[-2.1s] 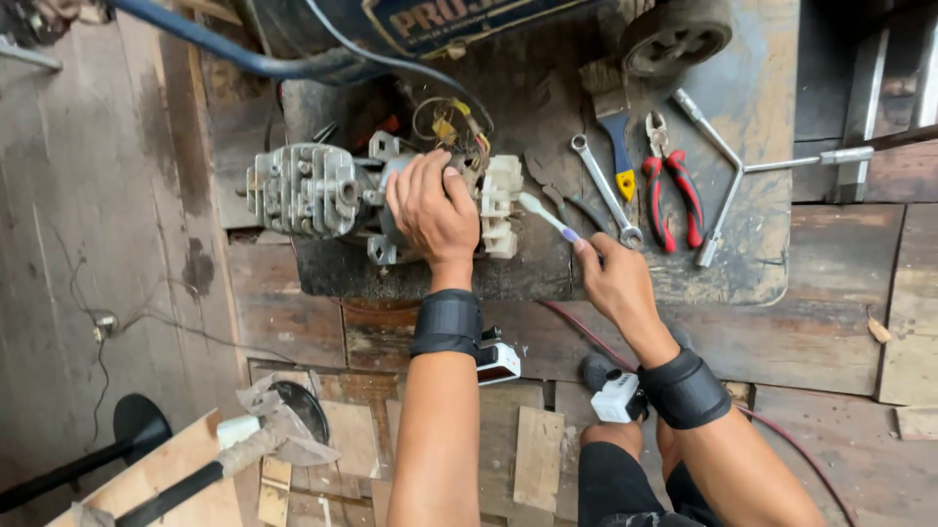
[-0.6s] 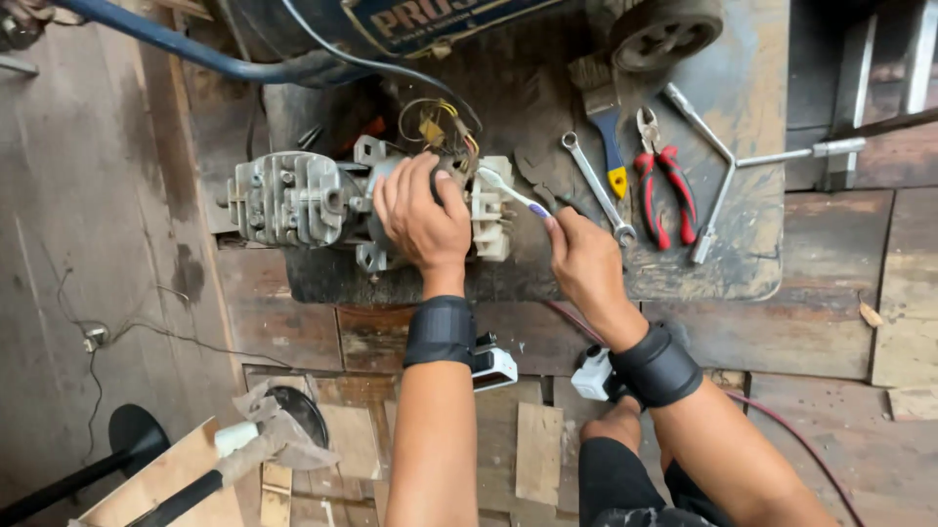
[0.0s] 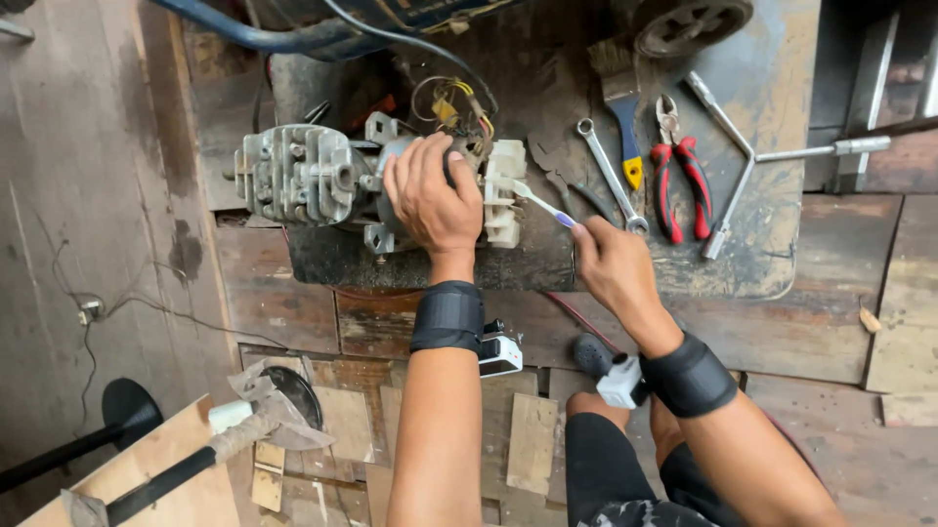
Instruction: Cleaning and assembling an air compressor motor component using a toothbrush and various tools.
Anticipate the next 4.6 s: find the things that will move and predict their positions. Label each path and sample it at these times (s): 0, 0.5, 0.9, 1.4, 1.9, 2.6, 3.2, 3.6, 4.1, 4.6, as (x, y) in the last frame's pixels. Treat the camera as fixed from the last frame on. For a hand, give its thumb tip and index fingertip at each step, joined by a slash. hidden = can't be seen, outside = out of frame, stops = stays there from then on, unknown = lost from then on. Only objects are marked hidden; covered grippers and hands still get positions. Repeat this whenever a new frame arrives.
white and purple toothbrush: (558, 215) (577, 199) (576, 200) (544, 237) (565, 225) (559, 203) (557, 188) (551, 172) (551, 168) (555, 182)
left hand: (455, 152)/(448, 138) (457, 154)/(449, 140) (460, 153)/(451, 139) (456, 152)/(455, 137) (459, 156)/(461, 136) (493, 198)/(484, 169) (496, 194)/(473, 140) (493, 188)/(474, 140) (494, 189)/(473, 141) (493, 188)/(464, 130)
right hand: (574, 220)/(584, 233) (588, 210)/(594, 224) (587, 220)/(593, 235) (573, 247)/(577, 250) (583, 241)/(589, 245) (574, 204)/(588, 204) (583, 192)/(597, 192) (571, 182)/(580, 175) (575, 179)/(585, 175) (580, 187)/(593, 190)

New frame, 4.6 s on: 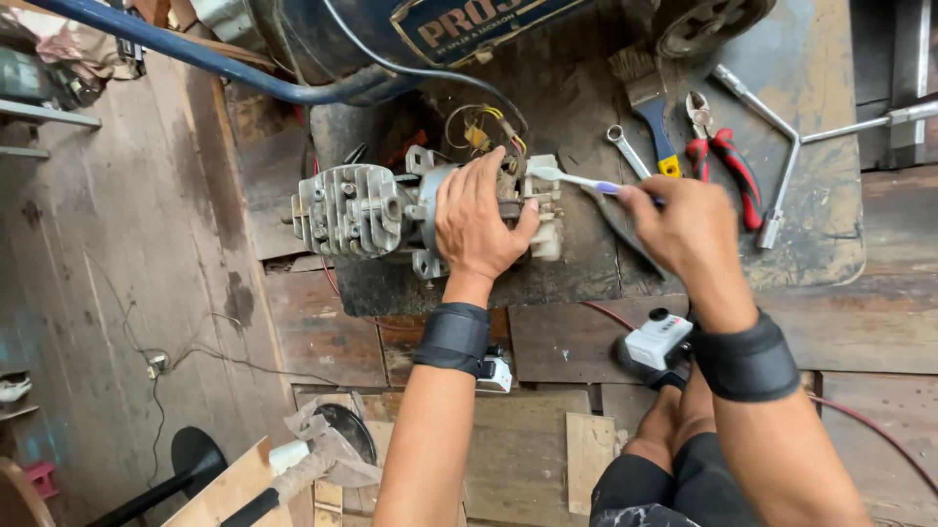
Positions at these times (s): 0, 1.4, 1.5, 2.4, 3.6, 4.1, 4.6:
white and purple toothbrush: (594, 184) (574, 196) (583, 193) (592, 200) (607, 166) (583, 191) (634, 169)
left hand: (532, 197)/(499, 144) (533, 207)/(498, 145) (533, 207)/(498, 145) (533, 204)/(502, 147) (535, 197)/(496, 146) (556, 207)/(500, 143) (558, 211)/(492, 126)
right hand: (620, 185)/(634, 188) (610, 196)/(623, 196) (614, 197)/(627, 198) (615, 202)/(628, 205) (634, 173)/(647, 172) (613, 185)/(629, 187) (648, 175)/(668, 171)

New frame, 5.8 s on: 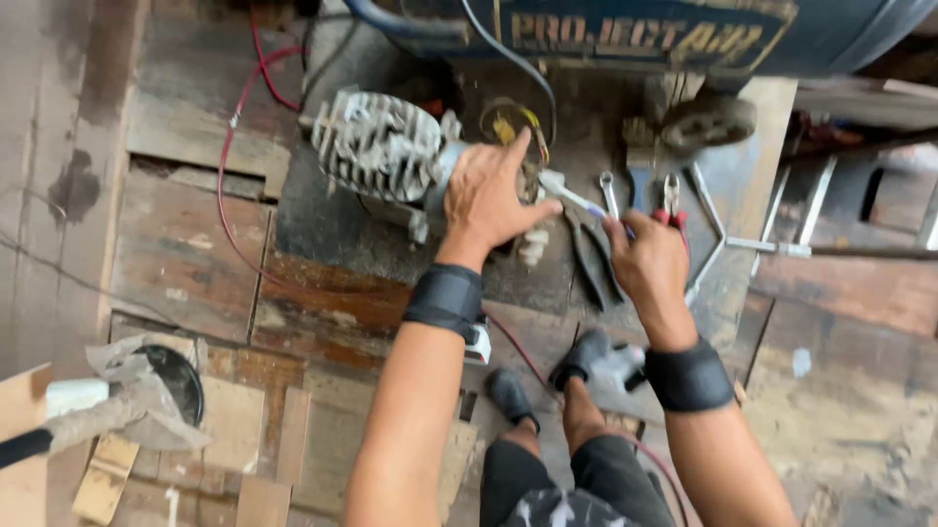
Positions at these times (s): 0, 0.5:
white and purple toothbrush: (589, 206) (599, 230)
left hand: (556, 209)/(523, 128) (547, 188)/(525, 131)
right hand: (605, 216)/(616, 224) (622, 242)/(628, 248)

